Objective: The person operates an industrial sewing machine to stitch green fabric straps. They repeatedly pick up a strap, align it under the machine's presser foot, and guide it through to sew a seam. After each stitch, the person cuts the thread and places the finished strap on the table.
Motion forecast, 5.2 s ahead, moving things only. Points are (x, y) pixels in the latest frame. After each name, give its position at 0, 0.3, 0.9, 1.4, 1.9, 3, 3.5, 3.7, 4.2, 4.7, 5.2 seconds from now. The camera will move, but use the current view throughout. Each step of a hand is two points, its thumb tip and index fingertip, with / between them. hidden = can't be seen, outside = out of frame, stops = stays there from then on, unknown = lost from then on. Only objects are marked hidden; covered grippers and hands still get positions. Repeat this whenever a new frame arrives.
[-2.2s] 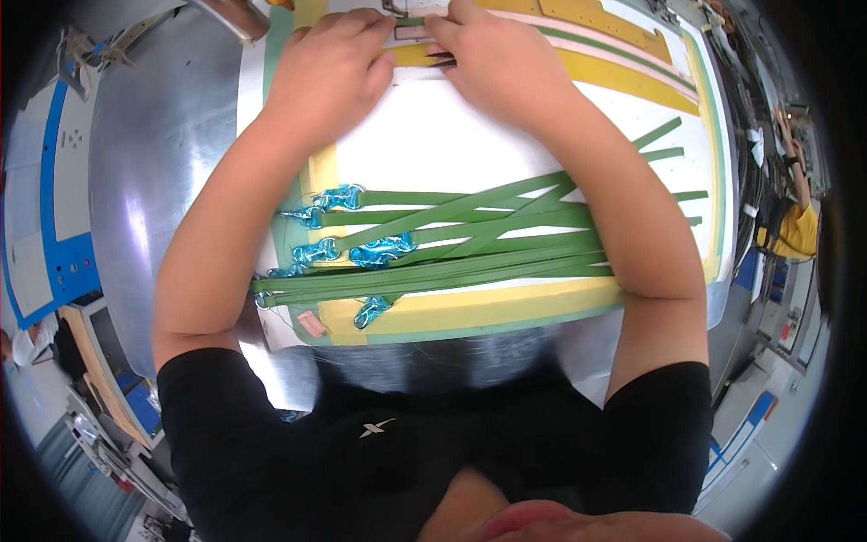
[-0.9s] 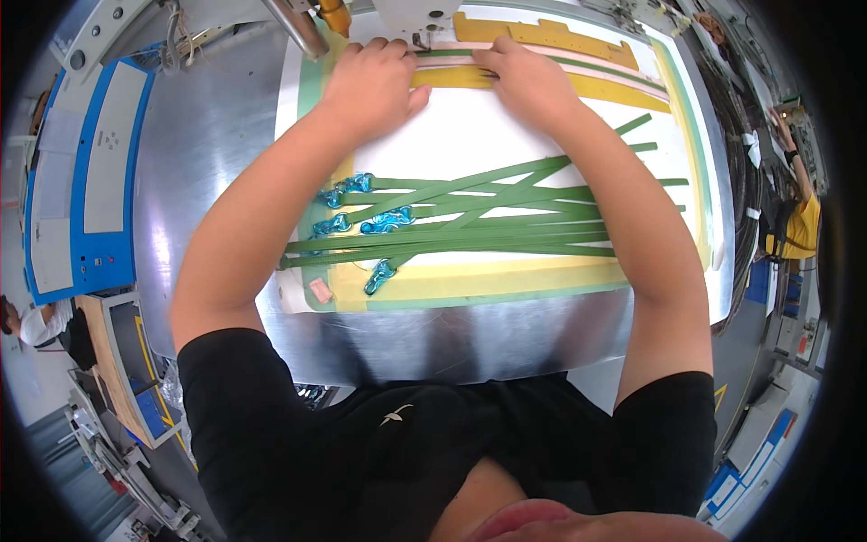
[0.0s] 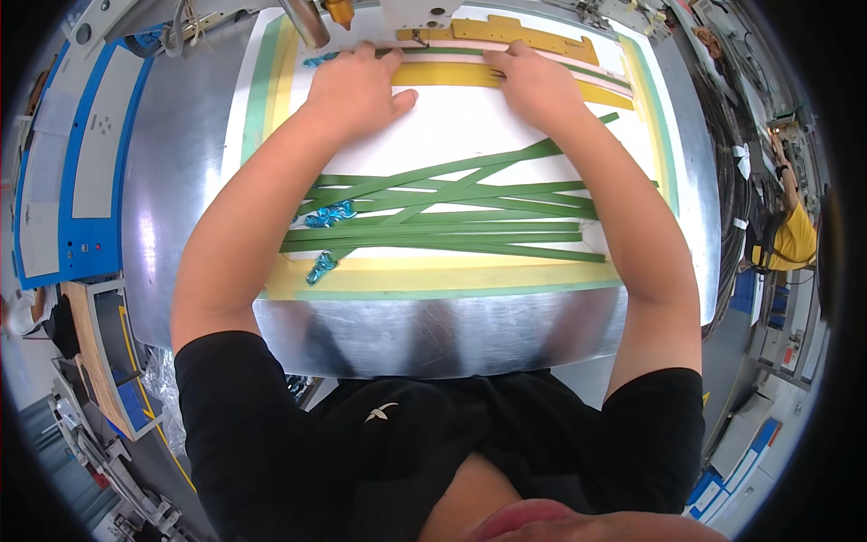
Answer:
green strap with blue clasp: (480, 51) (469, 50) (469, 49) (473, 49) (467, 49) (463, 50) (463, 50) (469, 51) (456, 51) (457, 51) (443, 49)
black thread snips: (499, 75) (488, 74) (495, 77) (546, 84) (538, 84) (586, 93) (586, 94) (591, 100) (587, 98) (592, 98) (580, 72)
left hand: (406, 93)/(388, 53) (420, 90)/(402, 54) (480, 98)/(450, 53) (499, 102)/(466, 55) (538, 106)/(500, 61) (543, 106)/(510, 63) (580, 113)/(551, 69) (582, 116)/(559, 70) (574, 112)/(557, 66) (381, 79)/(352, 55) (331, 83)/(319, 60)
right hand: (511, 74)/(489, 58) (502, 73)/(483, 58) (495, 76)/(493, 64) (538, 78)/(543, 70) (531, 84)/(532, 70) (582, 91)/(583, 84) (582, 95)/(582, 82) (587, 101)/(586, 89) (588, 100)/(579, 74) (593, 101)/(586, 76) (582, 82)/(577, 62)

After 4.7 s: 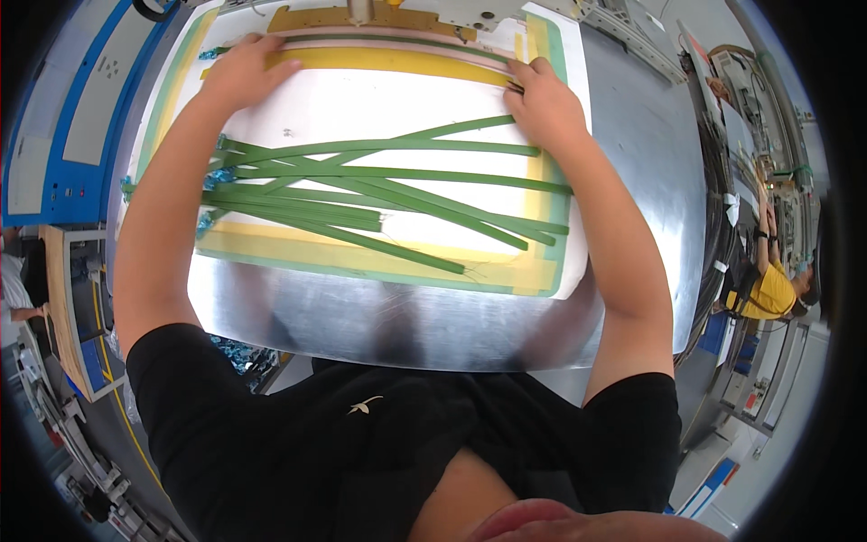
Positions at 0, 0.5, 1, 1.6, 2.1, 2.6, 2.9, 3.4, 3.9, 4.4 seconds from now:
green strap with blue clasp: (366, 35) (352, 34) (370, 34) (392, 36) (363, 41) (365, 43) (363, 41) (362, 43) (349, 43) (342, 43)
black thread snips: (516, 88) (503, 59) (512, 56) hidden hidden (309, 53) (300, 52) (299, 54) (281, 68) (281, 66)
bunch of green straps with blue clasps: (368, 169) (368, 169) (368, 169) (402, 174) (369, 165) (326, 174) stops
left hand: (293, 62)/(278, 39) (252, 65)/(249, 44) unknown
right hand: (513, 90)/(514, 65) (502, 70)/(502, 49) (511, 62)/(513, 48) (380, 204)/(378, 133) (310, 180)/(315, 132) (307, 53)/(309, 43) (294, 53)/(301, 44) (290, 57)/(299, 42) (275, 66)/(283, 59) (275, 66)/(282, 56)

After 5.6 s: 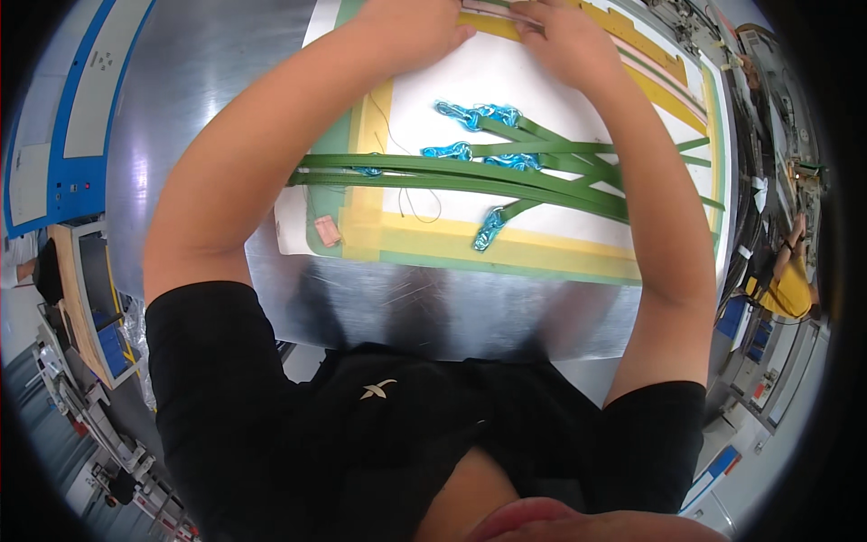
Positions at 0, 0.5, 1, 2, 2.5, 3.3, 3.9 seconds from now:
green strap with blue clasp: (616, 47) (626, 55) (601, 36) (576, 25) (559, 20) (562, 21) (568, 23)
black thread snips: (531, 26) (519, 29) (585, 49) (582, 49) (643, 80) (678, 104) (664, 98)
left hand: (462, 29)/(439, 8) (463, 27)/outside (463, 23)/(450, 2) (529, 56)/(501, 5) (523, 55)/(492, 1) (522, 54)/(492, 3) (597, 87)/(564, 34)
right hand: (524, 24)/(518, 13) (523, 30)/(519, 23) (590, 48)/(574, 35) (586, 53)/(579, 38) (644, 75)/(635, 63) (676, 99)/(670, 85) (667, 97)/(661, 82)

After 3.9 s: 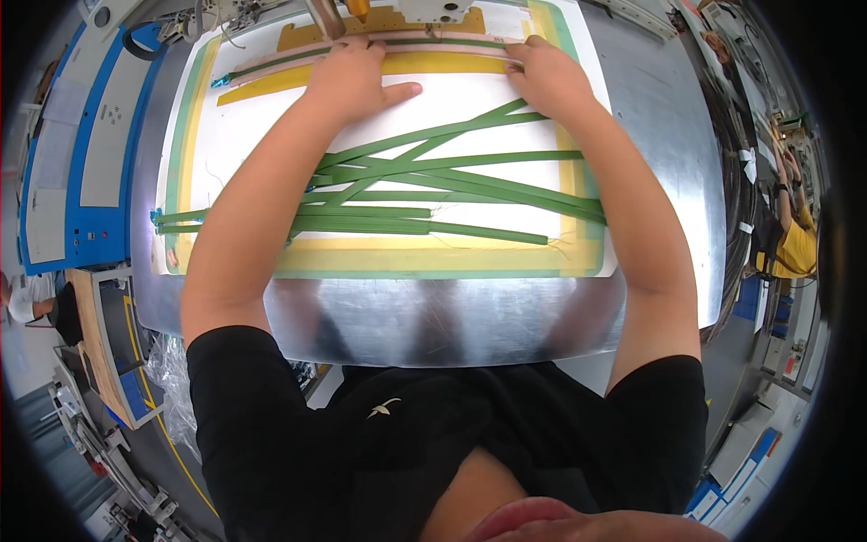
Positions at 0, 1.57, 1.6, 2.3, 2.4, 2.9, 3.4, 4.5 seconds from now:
green strap with blue clasp: (368, 42) (349, 48) (350, 47) (330, 59) (331, 61) (310, 118) (304, 180) (650, 120)
black thread snips: (516, 68) (496, 94) (498, 93) (495, 94) (496, 96) (511, 96) (463, 60) (735, 139)
left hand: (413, 89)/(378, 51) (462, 98)/(437, 44) (454, 97)/(432, 45) (222, 69)/(206, 80) (218, 65)/(203, 82) (169, 210)/(173, 238) (181, 298)/(189, 321) (493, 194)/(483, 193)
right hand: (514, 65)/(512, 51) (494, 94)/(489, 73) (495, 93)/(489, 74) (496, 95)/(494, 82) (498, 95)/(495, 82) (513, 98)/(506, 74) (483, 71)/(470, 61) (723, 94)/(693, 68)

